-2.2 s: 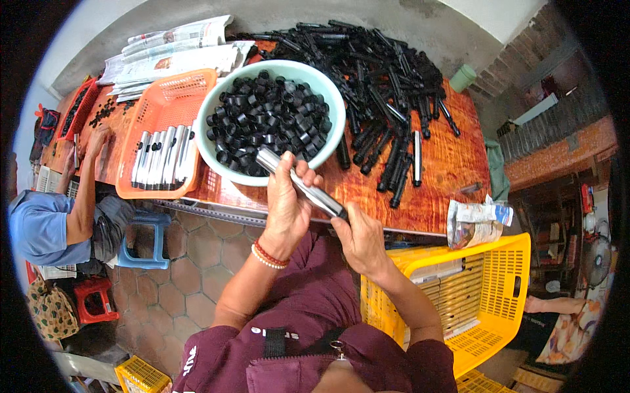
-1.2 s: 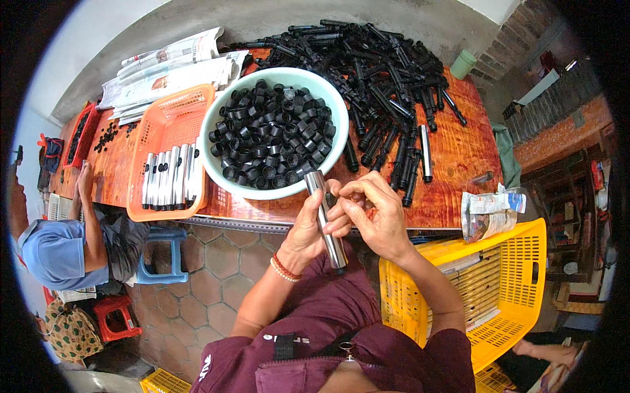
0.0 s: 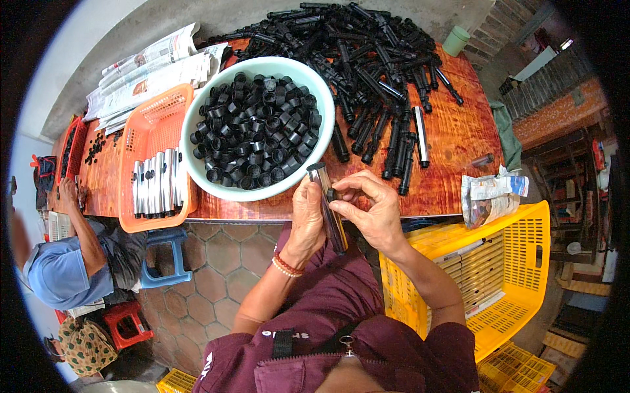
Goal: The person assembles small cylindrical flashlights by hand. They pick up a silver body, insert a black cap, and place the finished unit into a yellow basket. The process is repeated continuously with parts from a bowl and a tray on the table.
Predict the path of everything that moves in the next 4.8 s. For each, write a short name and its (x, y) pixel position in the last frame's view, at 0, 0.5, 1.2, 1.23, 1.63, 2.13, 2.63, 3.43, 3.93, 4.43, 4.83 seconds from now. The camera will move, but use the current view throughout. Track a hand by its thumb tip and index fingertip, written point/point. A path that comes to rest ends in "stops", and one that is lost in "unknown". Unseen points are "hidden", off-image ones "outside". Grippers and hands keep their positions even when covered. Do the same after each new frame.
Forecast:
silver flashlight with black switch: (328, 209) (332, 203) (333, 205) (333, 206) (330, 215) (329, 225) (328, 224) (326, 217) (332, 215) stops
left hand: (311, 183)/(334, 178) (314, 182)/(336, 169) (315, 182)/(337, 170) (316, 182)/(338, 171) (314, 179)/(339, 180) (329, 193)/(345, 197) (327, 192)/(343, 192) (320, 192)/(336, 183) (320, 199)/(337, 184) (321, 196)/(334, 178) (323, 204)/(331, 181)
right hand: (334, 204)/(338, 187) (337, 200)/(343, 187) (338, 201)/(340, 185) (338, 201)/(339, 185) (355, 199)/(348, 185) (354, 215)/(338, 204) (345, 216)/(340, 200) (338, 209)/(339, 197) (333, 214)/(346, 194) (333, 205)/(342, 180) (331, 210)/(337, 190)

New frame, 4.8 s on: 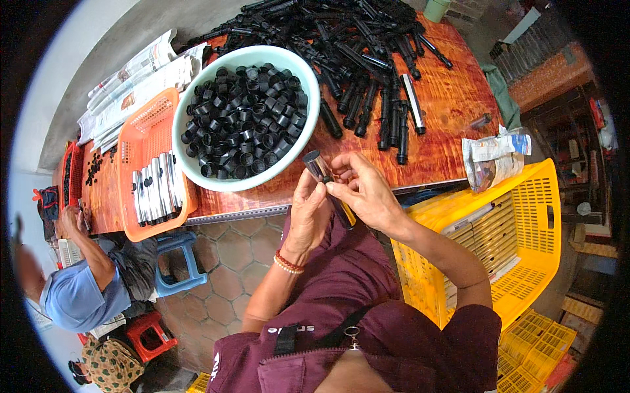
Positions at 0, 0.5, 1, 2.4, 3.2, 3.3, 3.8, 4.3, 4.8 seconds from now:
silver flashlight with black switch: (330, 190) (322, 191) (323, 191) (357, 176) (352, 165) (352, 165) (357, 170) (356, 172) (363, 173)
left hand: (320, 182)/(325, 157) (307, 189)/(320, 167) (309, 193)/(318, 176) (334, 192)/(319, 157) (340, 173)/(340, 159) (340, 173)/(340, 161) (341, 179)/(341, 173) (341, 182)/(338, 178) (342, 183)/(334, 173)
right hand: (329, 186)/(332, 166) (321, 202)/(328, 181) (319, 203)/(327, 187) (353, 184)/(360, 169) (352, 174)/(345, 154) (352, 174)/(344, 155) (360, 178)/(348, 163) (344, 150)/(342, 150) (337, 147)/(341, 147)

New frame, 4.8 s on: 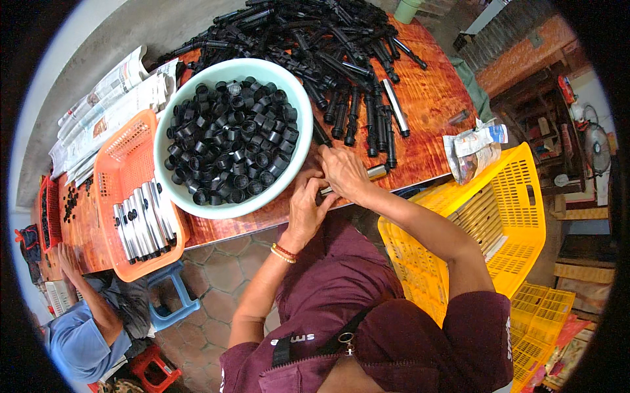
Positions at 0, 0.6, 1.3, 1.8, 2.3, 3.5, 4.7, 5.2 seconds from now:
silver flashlight with black switch: (353, 181) (353, 186) (355, 183) (351, 186) (353, 190) (354, 198) (351, 195) (350, 188)
left hand: (335, 193)/(326, 184) (331, 207)/(327, 200) (333, 200)/(328, 196) (332, 202)/(320, 198) (334, 211)/(326, 207) (329, 204)/(328, 195) (336, 217)/(328, 215) (337, 213)/(328, 210)
right hand: (324, 158)/(327, 157) (325, 175)/(330, 166) (323, 160)/(329, 160) (323, 174)/(327, 159) (321, 183)/(329, 178) (332, 173)/(338, 174) (319, 197)/(325, 191) (317, 189)/(321, 183)

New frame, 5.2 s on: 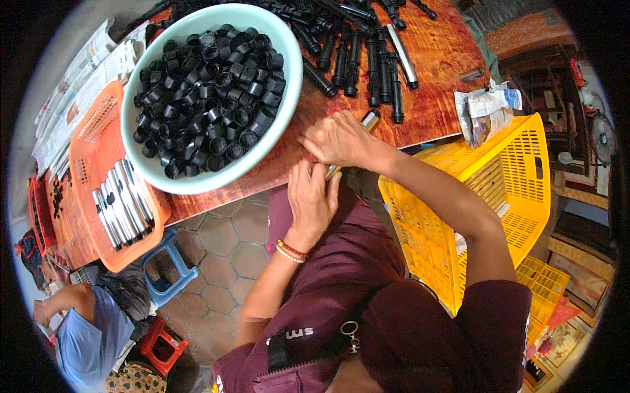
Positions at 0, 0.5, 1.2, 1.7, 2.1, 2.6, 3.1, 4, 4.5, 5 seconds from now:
silver flashlight with black switch: (349, 146) (332, 148) (328, 136) (322, 148) (336, 166) (343, 191) (340, 213) (349, 222) (355, 200) (359, 196)
left hand: (335, 174)/(324, 171) (319, 162)/(308, 159) (310, 144)/(303, 141) (323, 172)/(300, 141) (334, 174)/(327, 149) (332, 181)/(343, 173) (319, 192)/(351, 187) (341, 213)/(364, 202) (367, 204)/(362, 189) (370, 205)/(358, 183)
right hand: (311, 147)/(316, 140) (351, 141)/(344, 130) (347, 136)/(336, 126) (344, 154)/(326, 139) (352, 178)/(335, 169) (354, 203)/(343, 183) (381, 162)/(369, 168) (381, 162)/(370, 168) (371, 196)/(355, 166) (368, 207)/(354, 167)

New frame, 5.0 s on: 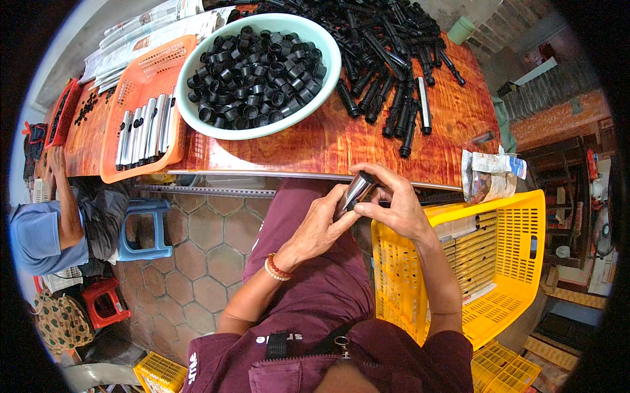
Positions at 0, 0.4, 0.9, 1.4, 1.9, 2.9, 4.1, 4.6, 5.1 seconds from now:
silver flashlight with black switch: (351, 199) (352, 200) (340, 198) (320, 176) (310, 175) (304, 174) (304, 177) (305, 187) (303, 196)
left hand: (359, 212)/(355, 191) (360, 218)/(357, 194) (345, 211)/(342, 192) (331, 181)/(331, 160) (314, 178)/(315, 155) (308, 175)/(309, 160) (307, 184)/(290, 175) (308, 196)/(293, 190) (302, 207)/(291, 201)
right hand: (356, 208)/(355, 170) (355, 207)/(353, 174) (352, 206)/(349, 177) (343, 175)/(339, 159) (331, 167)/(326, 155) (323, 173)/(315, 153) (289, 136)/(302, 143) (294, 147)/(307, 152) (291, 156)/(302, 160)

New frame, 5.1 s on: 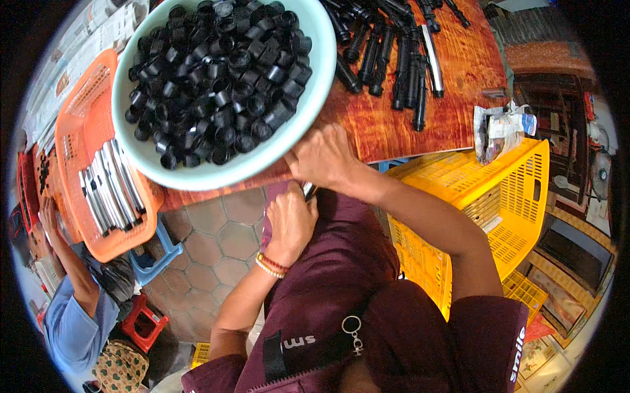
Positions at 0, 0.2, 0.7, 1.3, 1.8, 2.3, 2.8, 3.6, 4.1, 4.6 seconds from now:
silver flashlight with black switch: (310, 188) (312, 177) (310, 183) (312, 176) (312, 182) (312, 189) (310, 190) (321, 170) (316, 167) (307, 171)
left hand: (311, 196)/(297, 193) (311, 189)/(296, 184) (309, 193)/(295, 187) (312, 185)/(296, 181) (312, 188)/(298, 186) (312, 193)/(300, 186) (308, 192)/(297, 184) (334, 201)/(320, 202) (329, 190)/(320, 196) (310, 179)/(295, 178)
right hand: (286, 150)/(298, 146) (283, 138)/(302, 138) (283, 147)/(301, 146) (283, 142)/(303, 139) (288, 150)/(303, 149) (291, 158)/(308, 159) (288, 160)/(304, 158) (302, 140)/(314, 138) (297, 130)/(306, 128) (287, 139)/(296, 134)

